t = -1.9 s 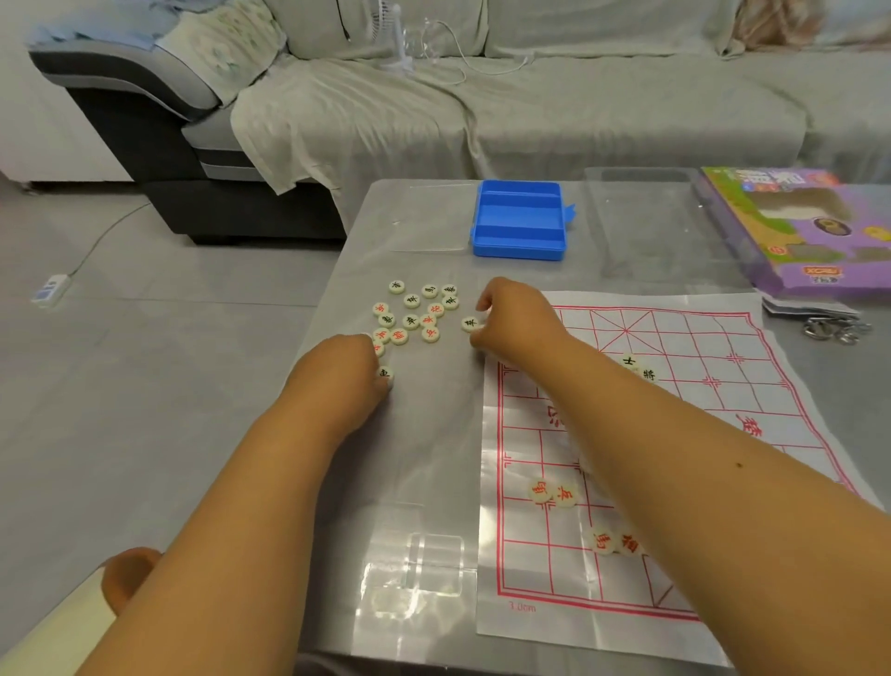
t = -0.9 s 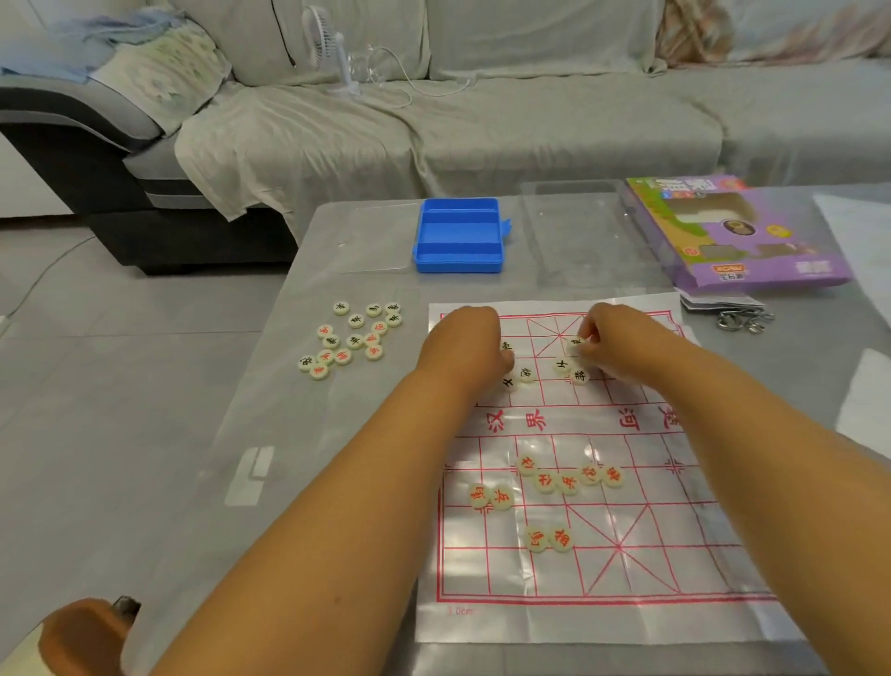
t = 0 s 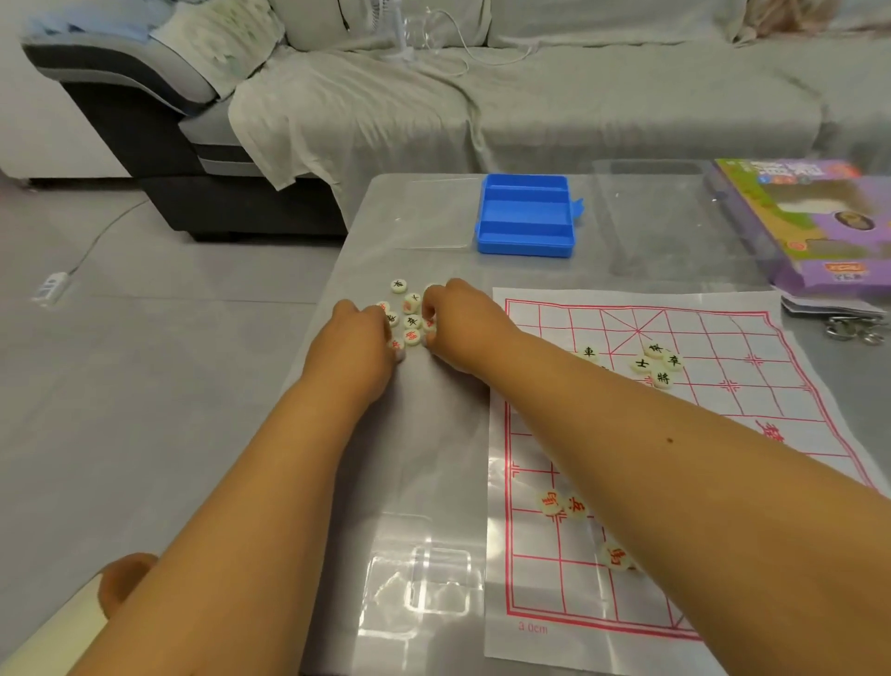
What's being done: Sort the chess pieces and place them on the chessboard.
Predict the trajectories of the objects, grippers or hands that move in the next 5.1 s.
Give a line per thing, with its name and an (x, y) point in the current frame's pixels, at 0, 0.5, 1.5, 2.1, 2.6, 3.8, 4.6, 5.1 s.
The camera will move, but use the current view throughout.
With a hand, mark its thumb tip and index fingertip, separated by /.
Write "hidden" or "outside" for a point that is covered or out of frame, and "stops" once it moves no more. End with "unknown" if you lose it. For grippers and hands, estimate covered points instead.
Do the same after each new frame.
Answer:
round chess piece with red character: hidden (420, 354) (545, 358) (686, 536) (698, 544) stops
round chess piece with red character: hidden (402, 365) (399, 374) (477, 424) (557, 474) stops
round chess piece with red character: hidden hidden hidden hidden hidden (578, 504) (584, 553) (584, 553)
round chess piece with red character: hidden hidden hidden hidden hidden (411, 323) (396, 310) (395, 310)
left hand: (401, 346)/(381, 331) (406, 362)/(384, 361) (388, 371)/(386, 356) (552, 441)/(574, 414) (418, 335)/(420, 316) (586, 503)/(596, 482) (406, 312)/(394, 300) (407, 310)/(398, 308)
right hand: (428, 328)/(425, 305) (417, 363)/(413, 331) (537, 368)/(531, 348) (684, 554)/(657, 505) (503, 370)/(498, 343) (659, 501)/(637, 475) (480, 344)/(480, 333) (441, 306)/(445, 271)

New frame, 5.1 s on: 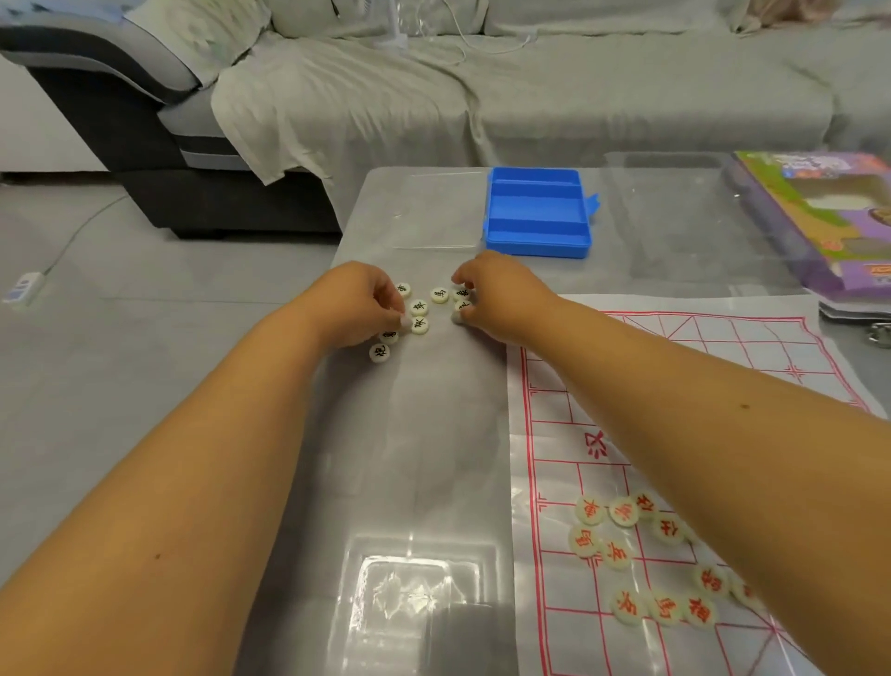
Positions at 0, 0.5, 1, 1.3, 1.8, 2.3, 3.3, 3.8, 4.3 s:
round chess piece with red character: (400, 319) (393, 335) (393, 357) (412, 354) (624, 551) (621, 543) stops
round chess piece with black character: (379, 353) (379, 353) (379, 353) (379, 353) (379, 353) (440, 352) (564, 350) (576, 363) (576, 363)
round chess piece with black character: (388, 334) (388, 334) (388, 334) (388, 334) (388, 334) (382, 347) (519, 353) (597, 356) hidden
round chess piece with black character: (461, 305) (446, 326) (442, 328) (442, 328) (442, 328) (440, 327) (729, 366) hidden hidden
round chess piece with black character: (462, 291) (459, 317) (460, 323) (461, 327) (464, 333) hidden hidden hidden hidden
round chess piece with black character: (419, 325) (419, 325) (419, 325) (419, 325) (419, 325) (419, 325) (419, 325) (408, 327) (398, 328)
left hand: (412, 318)/(402, 316) (387, 330)/(401, 319) (406, 372)/(395, 333) (420, 359)/(421, 341) (624, 553)/(639, 518) (394, 349)/(365, 335) (555, 345)/(543, 326) (464, 298)/(425, 284) (409, 327)/(384, 332)
right hand: (449, 313)/(452, 274) (440, 332)/(439, 314) (411, 345)/(409, 305) (427, 347)/(417, 303) (511, 317)/(509, 295) (421, 345)/(425, 307) (721, 377)/(715, 359) (595, 321)/(600, 296) (413, 316)/(409, 295)

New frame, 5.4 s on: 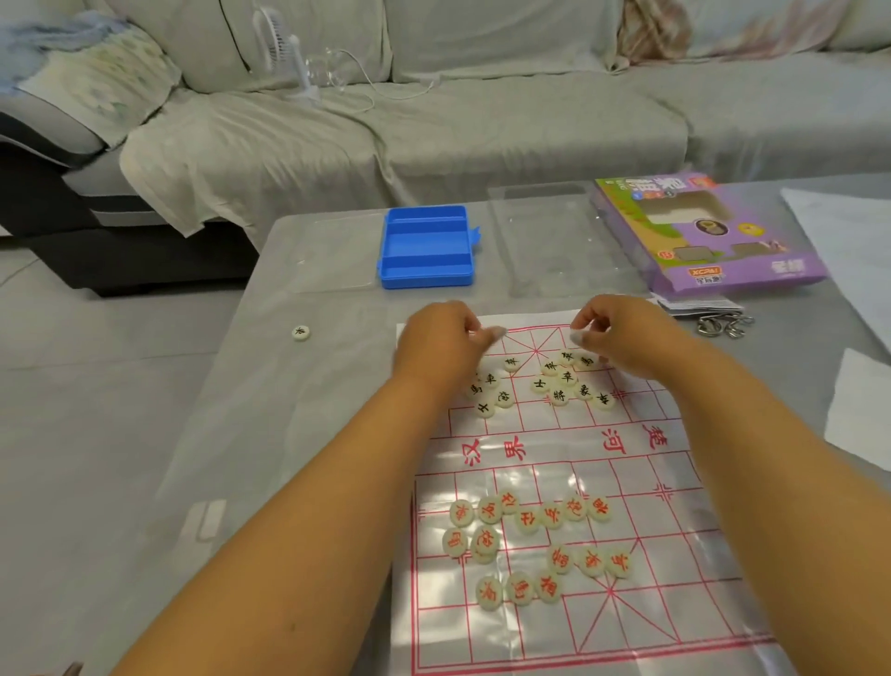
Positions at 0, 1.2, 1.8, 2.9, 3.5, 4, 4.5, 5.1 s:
round chess piece with red elephant character: (599, 507) (599, 507) (599, 507) (599, 507) (599, 507) (599, 507) (649, 508) (651, 505)
round chess piece with black character: (299, 332) (522, 378) hidden hidden hidden hidden hidden hidden
left hand: (501, 323)/(478, 331) (521, 375)/(522, 354) (544, 626)/(500, 501) (565, 647)/(472, 497) (533, 619)/(469, 515) (512, 601)/(457, 515) (535, 615)/(474, 509) (506, 615)/(457, 504)
right hand: (567, 334)/(571, 331) (615, 372)/(616, 375) (572, 579)/(554, 488) (600, 613)/(639, 484) (658, 619)/(677, 484) (651, 596)/(678, 487) (632, 635)/(630, 518) (634, 650)/(612, 528)

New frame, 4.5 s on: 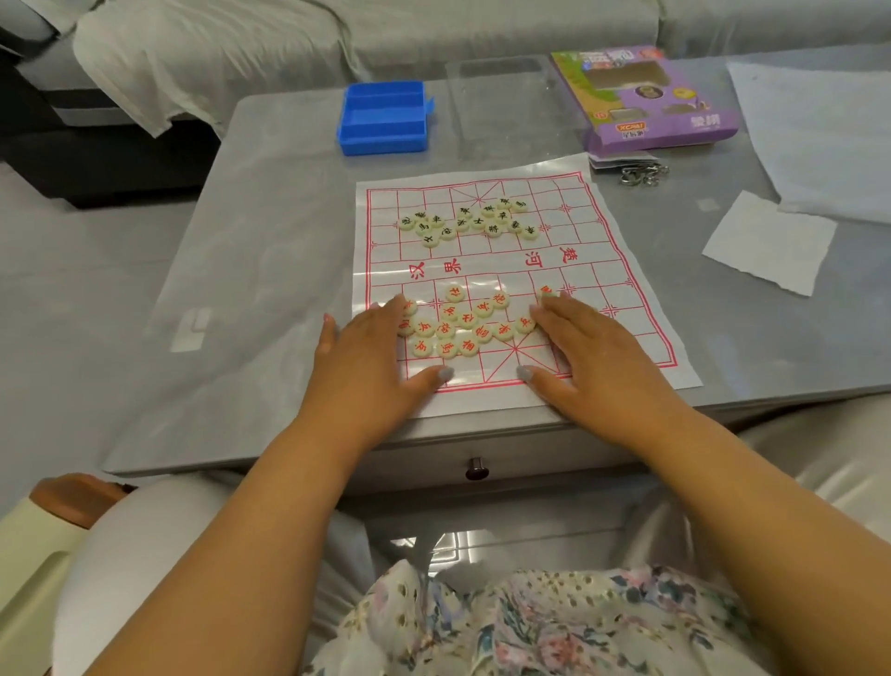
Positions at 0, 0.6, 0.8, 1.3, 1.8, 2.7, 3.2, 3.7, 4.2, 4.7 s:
round chess piece with red general character: (504, 330) (504, 330) (504, 330) (504, 330) (504, 330) (504, 330) (499, 314) (581, 343) (522, 377) (525, 377)
round chess piece with red horse character: (399, 325) (399, 325) (399, 325) (407, 330) (412, 333) (417, 344) stops
left hand: (450, 359)/(409, 298) (429, 360)/(396, 296) (430, 354)/(404, 306) (435, 350)/(410, 308) (437, 351)/(418, 319) (444, 348)/(425, 326) (447, 350)/(428, 324) (424, 344)/(416, 319) (410, 333)/(411, 318) (433, 352)/(421, 323)
right hand: (518, 365)/(530, 299) (512, 360)/(515, 306) (500, 337)/(502, 296) (477, 322)/(478, 280) (527, 330)/(529, 298) (511, 335)/(527, 296) (491, 317)/(495, 294) (572, 349)/(577, 324) (512, 389)/(513, 355) (515, 381)/(518, 362)

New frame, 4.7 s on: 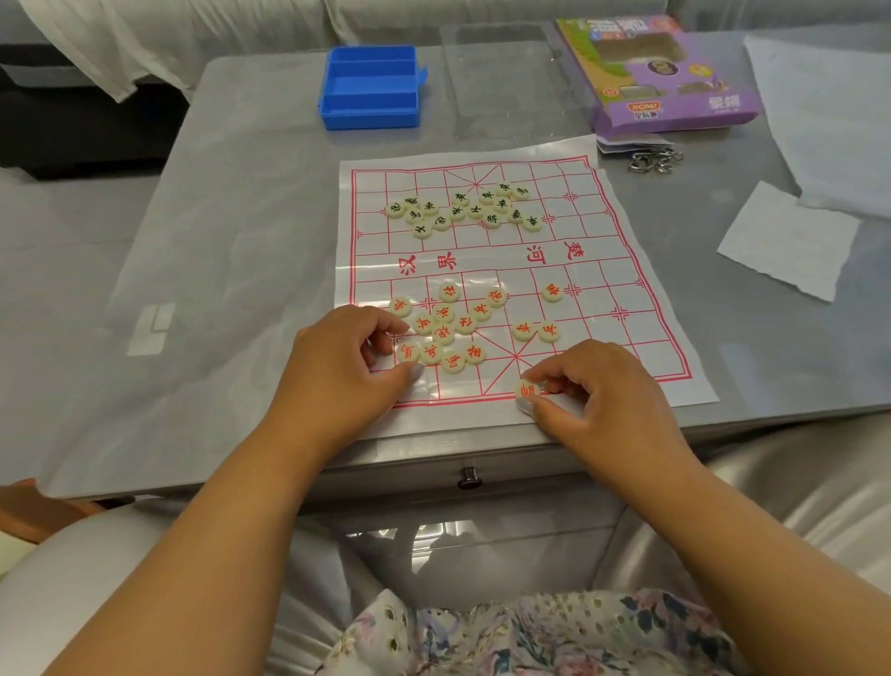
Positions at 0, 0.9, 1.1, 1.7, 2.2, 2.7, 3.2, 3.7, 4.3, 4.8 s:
round chess piece with red advisor character: (465, 322) (465, 322) (465, 322) (484, 305) (566, 386) stops
round chess piece with red advisor character: (448, 291) (448, 291) (448, 291) (448, 291) (448, 291) (448, 291) (448, 291) (448, 291) (492, 375) (484, 392)
round chess piece with red horse character: (406, 353) (406, 353) (406, 353) (407, 353) (407, 354) (422, 342) (401, 354) stops
right hand: (515, 395)/(518, 371) (491, 315)/(487, 293) (459, 325)/(455, 293) (478, 317)/(483, 287) (562, 393)/(557, 367) (558, 395)/(559, 360) (497, 297)/(492, 283) (466, 278)/(462, 256) (481, 382)/(475, 358) (470, 404)/(468, 366)

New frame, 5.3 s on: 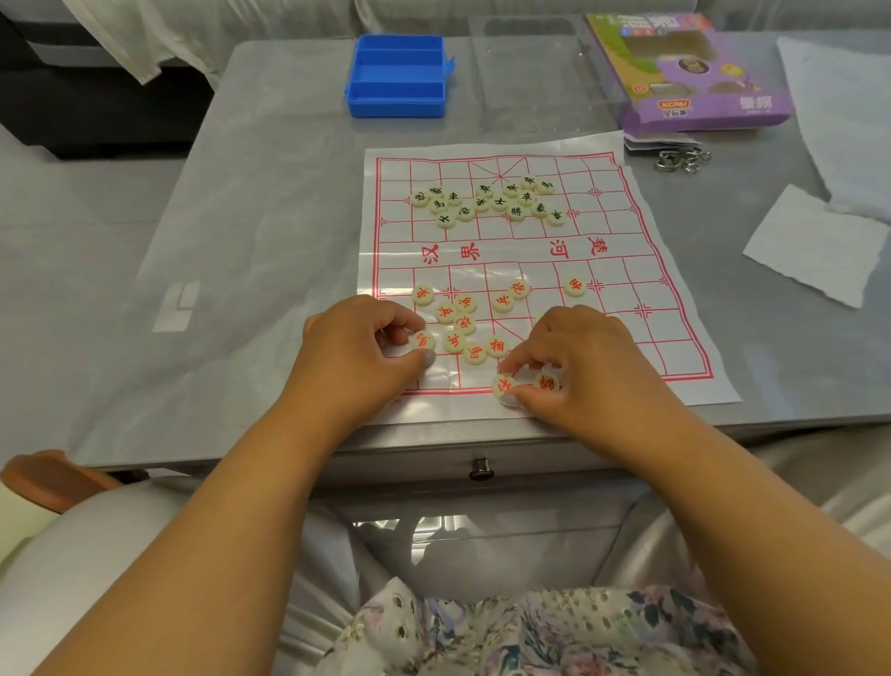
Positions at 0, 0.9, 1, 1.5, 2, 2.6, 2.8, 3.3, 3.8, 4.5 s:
round chess piece with red elephant character: (497, 347) (497, 347) (497, 347) (497, 347) (497, 347) (496, 346) (501, 340) (506, 330) (517, 311) (627, 377)
left hand: (438, 345)/(430, 321) (404, 302)/(398, 285) (404, 303)/(400, 286) (407, 305)/(402, 290) (405, 304)/(401, 292) (412, 307)/(411, 302) (433, 330)/(424, 312) (442, 342)/(429, 322) (440, 341)/(428, 323) (436, 345)/(423, 327)
right hand: (496, 380)/(487, 351) (565, 269)/(562, 256) (578, 266)/(577, 252) (561, 330)/(561, 298) (561, 330)/(571, 307) (473, 355)/(472, 321) (486, 346)/(481, 322) (493, 337)/(493, 311) (507, 321)/(508, 288) (621, 385)/(618, 357)

